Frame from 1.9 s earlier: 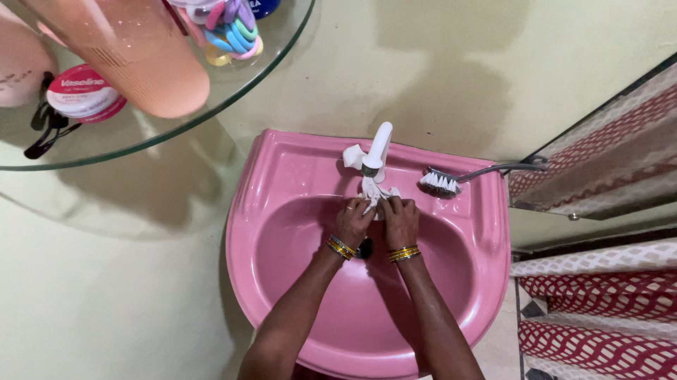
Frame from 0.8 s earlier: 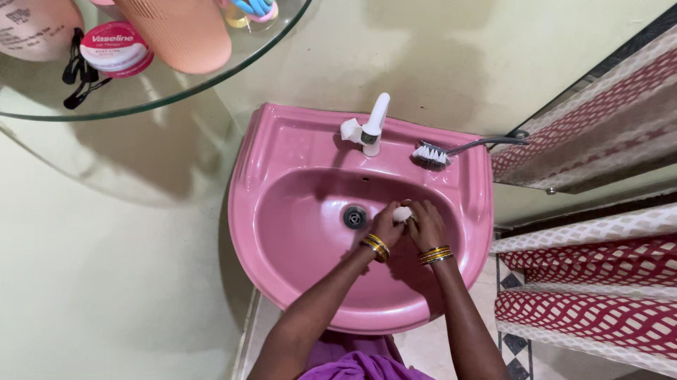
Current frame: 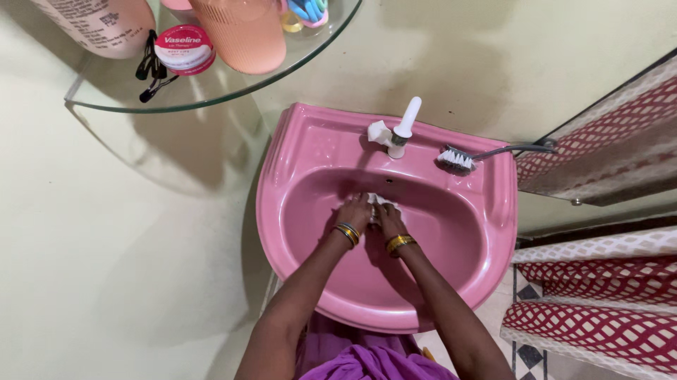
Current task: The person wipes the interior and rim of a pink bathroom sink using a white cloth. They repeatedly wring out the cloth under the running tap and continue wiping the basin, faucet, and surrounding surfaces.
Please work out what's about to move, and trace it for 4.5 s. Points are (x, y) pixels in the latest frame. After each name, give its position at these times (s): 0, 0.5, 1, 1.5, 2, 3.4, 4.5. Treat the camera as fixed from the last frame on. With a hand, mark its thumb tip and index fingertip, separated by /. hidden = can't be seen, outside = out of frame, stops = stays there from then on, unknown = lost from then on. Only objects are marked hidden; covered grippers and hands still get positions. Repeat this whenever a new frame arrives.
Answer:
white cloth: (378, 206) (340, 215) (413, 248) (337, 219) (387, 180) (335, 260) (364, 226)
left hand: (362, 211)/(364, 204) (321, 240)/(325, 229) (397, 260)/(400, 250) (312, 237)/(319, 220) (378, 201)/(380, 187) (322, 260)/(326, 245) (348, 247)/(349, 225)
right hand: (376, 224)/(376, 202) (336, 235)/(333, 223) (413, 258)/(412, 248) (339, 248)/(335, 233) (388, 198)/(393, 184) (336, 264)/(334, 258) (367, 250)/(369, 233)

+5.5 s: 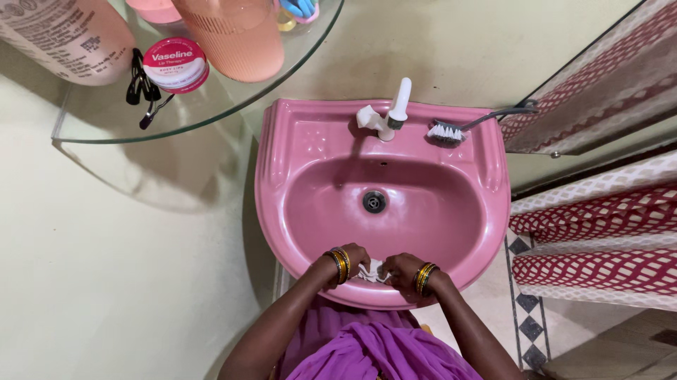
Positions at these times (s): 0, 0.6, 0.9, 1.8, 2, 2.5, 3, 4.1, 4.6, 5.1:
white cloth: (372, 271) (340, 262) (347, 267) (317, 122) (320, 126) (330, 133) (362, 147) (312, 192) (431, 117) (371, 107)
left hand: (354, 269)/(367, 267) (339, 271)/(337, 261) (336, 265)/(339, 259) (326, 161)/(325, 127) (325, 150)/(322, 122) (334, 159)/(325, 130) (349, 159)/(354, 148) (299, 201)/(307, 186) (342, 155)/(344, 141) (360, 102)/(360, 88)
right hand: (388, 282)/(382, 275) (354, 285)/(347, 265) (357, 275)/(352, 258) (335, 166)/(331, 136) (332, 160)/(328, 134) (334, 164)/(333, 137) (369, 168)/(366, 146) (322, 198)/(314, 182) (439, 117)/(443, 102) (388, 95)/(375, 93)

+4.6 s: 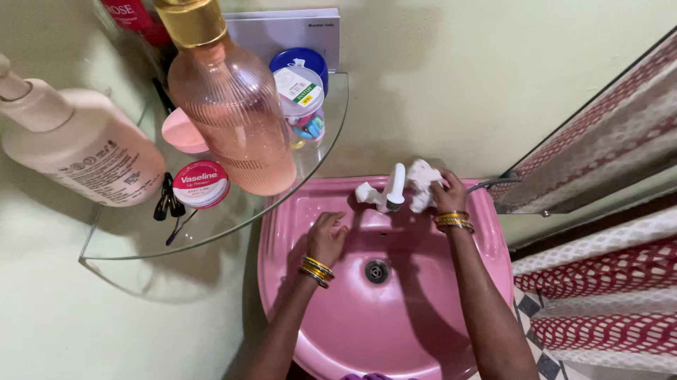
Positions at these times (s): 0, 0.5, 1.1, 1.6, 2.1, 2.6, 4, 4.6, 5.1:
white cloth: (423, 183) (367, 178) (410, 160) (398, 185) (389, 187) (383, 184) (410, 261) (481, 211) (474, 201)
left hand: (345, 227)/(345, 214) (357, 174)/(356, 163) (389, 159)/(392, 149) (393, 206)/(392, 187) (383, 176)/(380, 165) (385, 197)/(385, 180) (397, 248)/(390, 232) (489, 249)/(490, 222) (494, 233)/(495, 206)
right hand: (431, 182)/(433, 169) (382, 167)/(369, 164) (437, 160)/(430, 147) (409, 201)/(411, 180) (398, 182)/(394, 173) (395, 208)/(398, 180) (429, 272)/(423, 259) (493, 219)/(497, 202) (483, 217)/(482, 208)

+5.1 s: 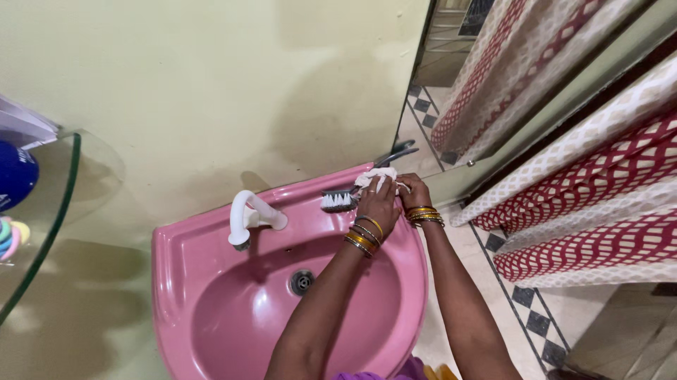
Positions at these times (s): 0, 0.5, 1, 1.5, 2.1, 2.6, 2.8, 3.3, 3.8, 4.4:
white cloth: (379, 178) (408, 240) (413, 255) (412, 275) (399, 332) (323, 366) (338, 363) (319, 372) (235, 376) (203, 314)
left hand: (399, 209)/(392, 180) (406, 258)/(406, 231) (402, 282)/(402, 260) (405, 304)/(408, 286) (384, 361)/(384, 340) outside/(309, 374) outside/(327, 368) outside/(305, 375) outside/(214, 373) (204, 324)/(188, 315)
right hand: (399, 188)/(396, 179) (418, 249)/(419, 228) (423, 260)/(414, 247) (423, 270)/(411, 260) (408, 326)/(400, 311) (336, 372)/(329, 344) (353, 358)/(341, 346) (329, 379)/(321, 351) outside/(231, 360) (212, 349)/(198, 321)

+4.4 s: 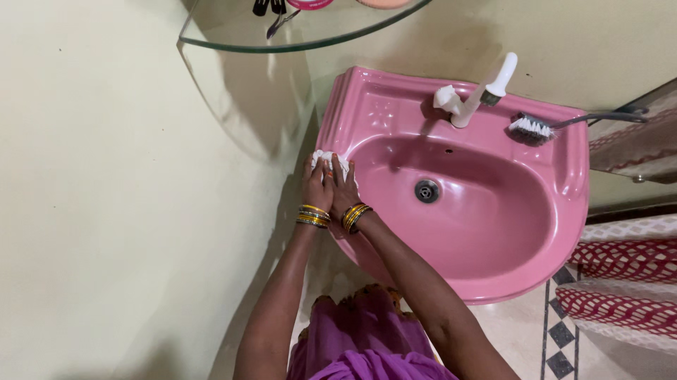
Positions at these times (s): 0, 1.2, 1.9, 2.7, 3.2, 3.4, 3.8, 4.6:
white cloth: (331, 166) (350, 98) (355, 171) (379, 169) (393, 216) (399, 158) (449, 210) (423, 194)
left hand: (327, 174)/(320, 158) (319, 106)/(323, 93) (348, 175)/(352, 159) (372, 185)/(379, 172) (376, 219)/(379, 216) (391, 181)/(393, 172) (434, 207)/(441, 203) (397, 199)/(404, 195)
right hand: (321, 198)/(323, 169) (316, 117)/(320, 98) (362, 177)/(364, 164) (386, 187)/(385, 170) (392, 221)/(384, 209) (402, 183)/(397, 171) (466, 213)/(462, 203) (431, 208)/(435, 200)

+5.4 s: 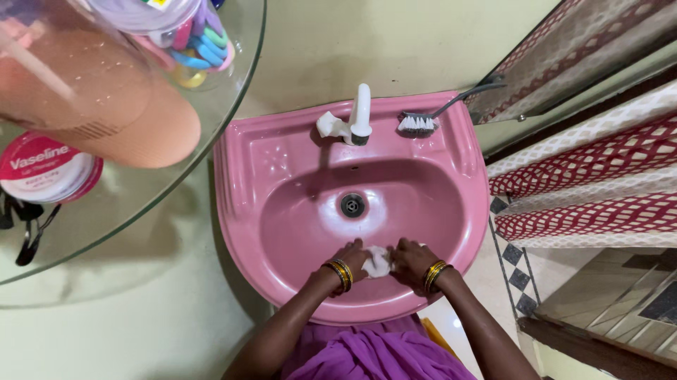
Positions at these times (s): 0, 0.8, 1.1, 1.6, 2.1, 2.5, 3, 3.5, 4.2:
white cloth: (378, 261) (279, 141) (276, 130) (275, 145) (276, 156) (345, 163) (343, 152) (363, 161) (285, 140)
left hand: (365, 275)/(369, 259) (276, 180)/(282, 155) (281, 169)/(273, 139) (287, 171)/(282, 153) (302, 183)/(292, 155) (346, 190)/(343, 157) (355, 183)/(346, 150) (354, 189)/(356, 154) (282, 160)/(279, 142)
right hand: (392, 273)/(394, 258) (314, 175)/(299, 157) (291, 165)/(284, 140) (293, 173)/(287, 145) (301, 193)/(300, 154) (357, 184)/(359, 161) (358, 160)/(358, 139) (355, 183)/(374, 154) (301, 181)/(287, 161)

